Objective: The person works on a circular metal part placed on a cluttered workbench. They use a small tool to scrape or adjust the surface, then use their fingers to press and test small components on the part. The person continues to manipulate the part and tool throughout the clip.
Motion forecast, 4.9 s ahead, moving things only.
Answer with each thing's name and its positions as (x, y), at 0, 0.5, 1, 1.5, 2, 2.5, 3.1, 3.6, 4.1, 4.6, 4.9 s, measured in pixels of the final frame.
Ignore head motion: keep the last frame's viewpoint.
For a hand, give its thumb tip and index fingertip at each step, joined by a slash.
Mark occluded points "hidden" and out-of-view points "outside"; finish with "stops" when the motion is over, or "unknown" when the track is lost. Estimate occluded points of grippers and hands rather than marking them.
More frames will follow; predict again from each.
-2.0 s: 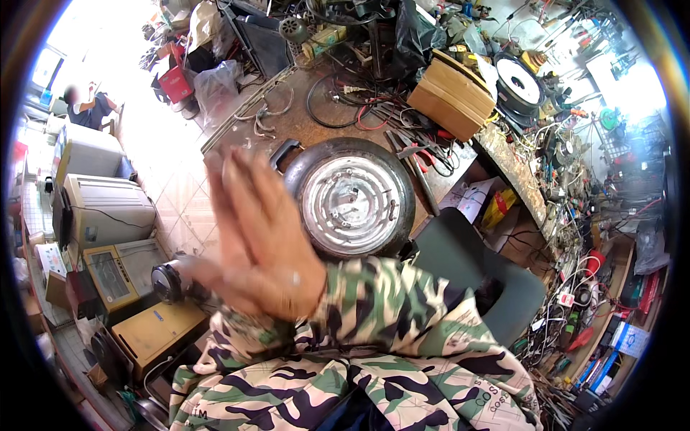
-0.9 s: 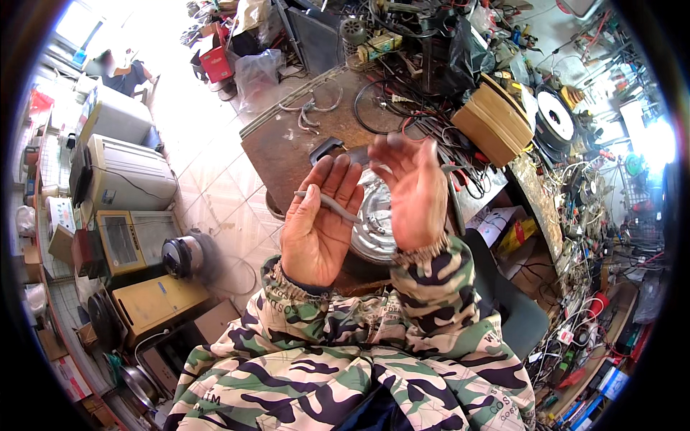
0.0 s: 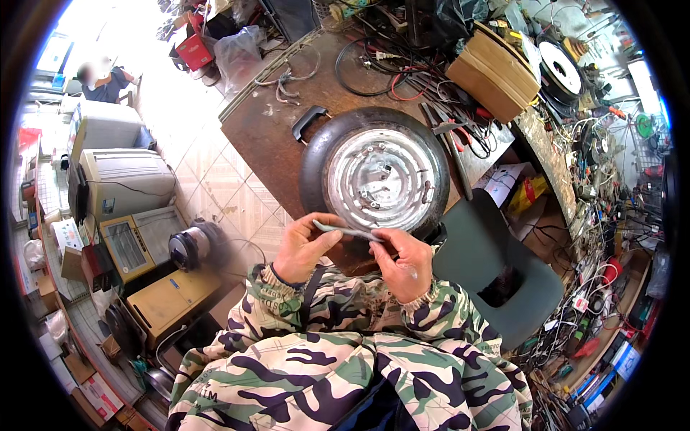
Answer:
short gray sleeved wire: (347, 231) (351, 200) (354, 202) (353, 205) (349, 201) (349, 207) (355, 207) (358, 205) (358, 197) (352, 200) (355, 195)
left hand: (336, 229)/(342, 223) (345, 198)/(350, 189) (348, 201)/(355, 193) (343, 209)/(350, 200) (350, 205)/(354, 196) (352, 213)/(356, 199) (352, 214)/(357, 199) (351, 210)/(359, 202) stops
right hand: (373, 243)/(376, 232) (371, 218)/(371, 209) (370, 218)/(370, 209) (370, 225)/(372, 216) (372, 221)/(375, 212) (371, 218)/(374, 209) (371, 220)/(375, 210) (372, 221)/(372, 209) (368, 213)/(372, 202) (368, 213)/(366, 201) (368, 213)/(364, 204)

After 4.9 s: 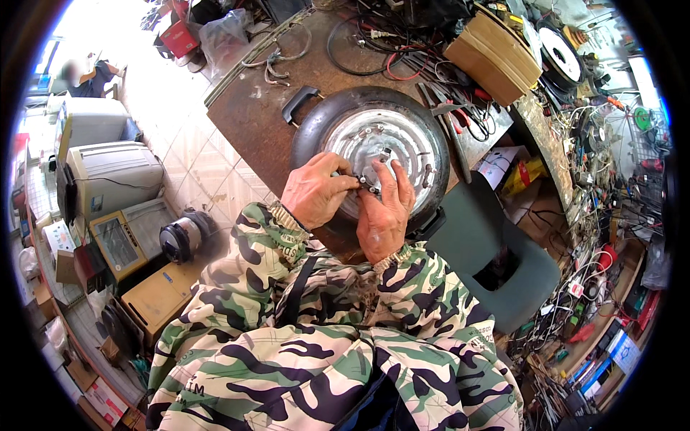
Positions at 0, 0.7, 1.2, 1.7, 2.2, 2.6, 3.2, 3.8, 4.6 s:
right hand: (365, 198)/(361, 188) (362, 198)/(365, 186) (373, 206)/(378, 196) (374, 203)/(377, 192) (369, 215)/(374, 196) (365, 213)/(370, 191) (362, 205)/(364, 188) (361, 203)/(361, 186) (371, 207)/(378, 195)

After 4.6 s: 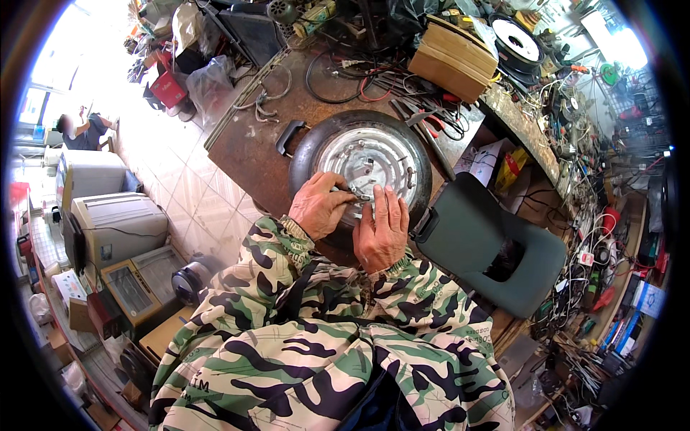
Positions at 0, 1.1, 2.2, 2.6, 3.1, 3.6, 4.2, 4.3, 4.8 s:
right hand: (364, 217)/(368, 205) (368, 216)/(368, 205) (366, 217)/(364, 208) (364, 219)/(364, 204) (358, 214)/(359, 200) (356, 216)/(357, 201) (352, 218)/(354, 200) stops

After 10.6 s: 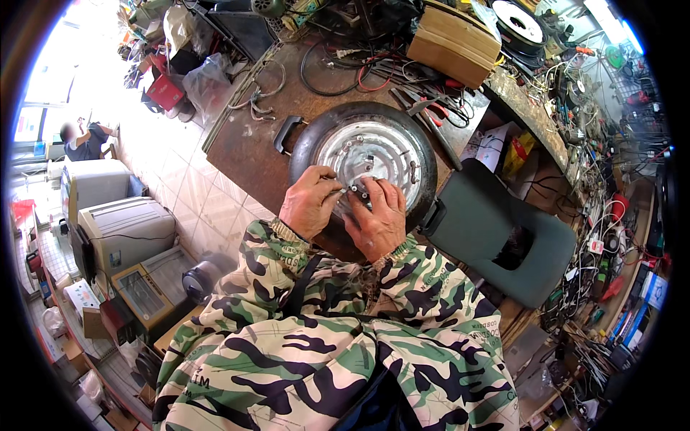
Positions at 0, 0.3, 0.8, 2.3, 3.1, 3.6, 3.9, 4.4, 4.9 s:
short gray sleeved wire: (336, 191) (334, 191) (333, 193) (335, 218) (318, 176) stops
left hand: (338, 196)/(339, 185) (335, 194)/(335, 184) (335, 196)/(336, 185) (331, 215)/(332, 211) (334, 180)/(321, 175) (330, 177)/(320, 173) (334, 182)/(321, 175) (343, 185)/(323, 175) (333, 184)/(326, 174)
right hand: (349, 219)/(351, 195) (352, 220)/(353, 195) (348, 219)/(349, 193) (348, 221)/(344, 192) (338, 210)/(345, 187) (347, 210)/(343, 188) (353, 220)/(349, 206) (346, 223)/(347, 200) (370, 230)/(370, 214)

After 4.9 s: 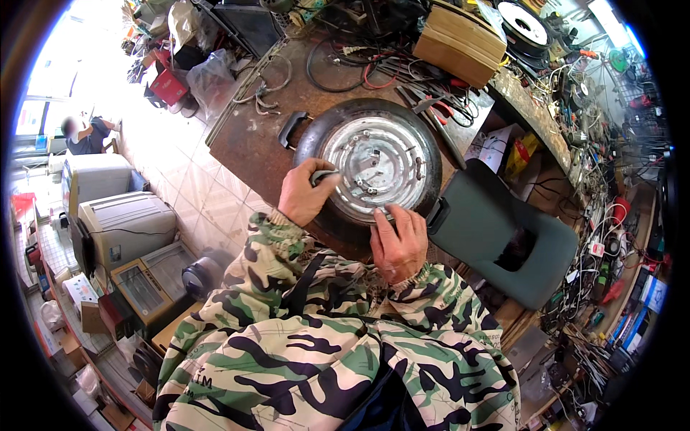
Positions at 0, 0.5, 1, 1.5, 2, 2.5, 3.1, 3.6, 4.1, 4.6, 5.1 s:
short gray sleeved wire: (323, 173) (341, 203) (344, 205) (345, 211) (350, 207) (352, 206) (350, 205) (347, 205) (342, 202) stops
left hand: (337, 180)/(329, 169) (348, 205)/(350, 191) (352, 206)/(346, 195) (352, 209)/(350, 200) (353, 208)/(358, 191) (354, 208)/(358, 191) (354, 209)/(357, 192) (353, 208)/(355, 192) (347, 204)/(343, 194) (347, 199)/(340, 192) (347, 198)/(342, 191)
right hand: (374, 226)/(374, 210) (375, 220)/(378, 203) (363, 222)/(364, 197) (365, 223)/(361, 198) (367, 218)/(362, 196) (370, 222)/(363, 202) (370, 223)/(364, 204) (370, 220)/(363, 201) (369, 220)/(362, 200) (368, 215)/(363, 198) (372, 219)/(357, 201)

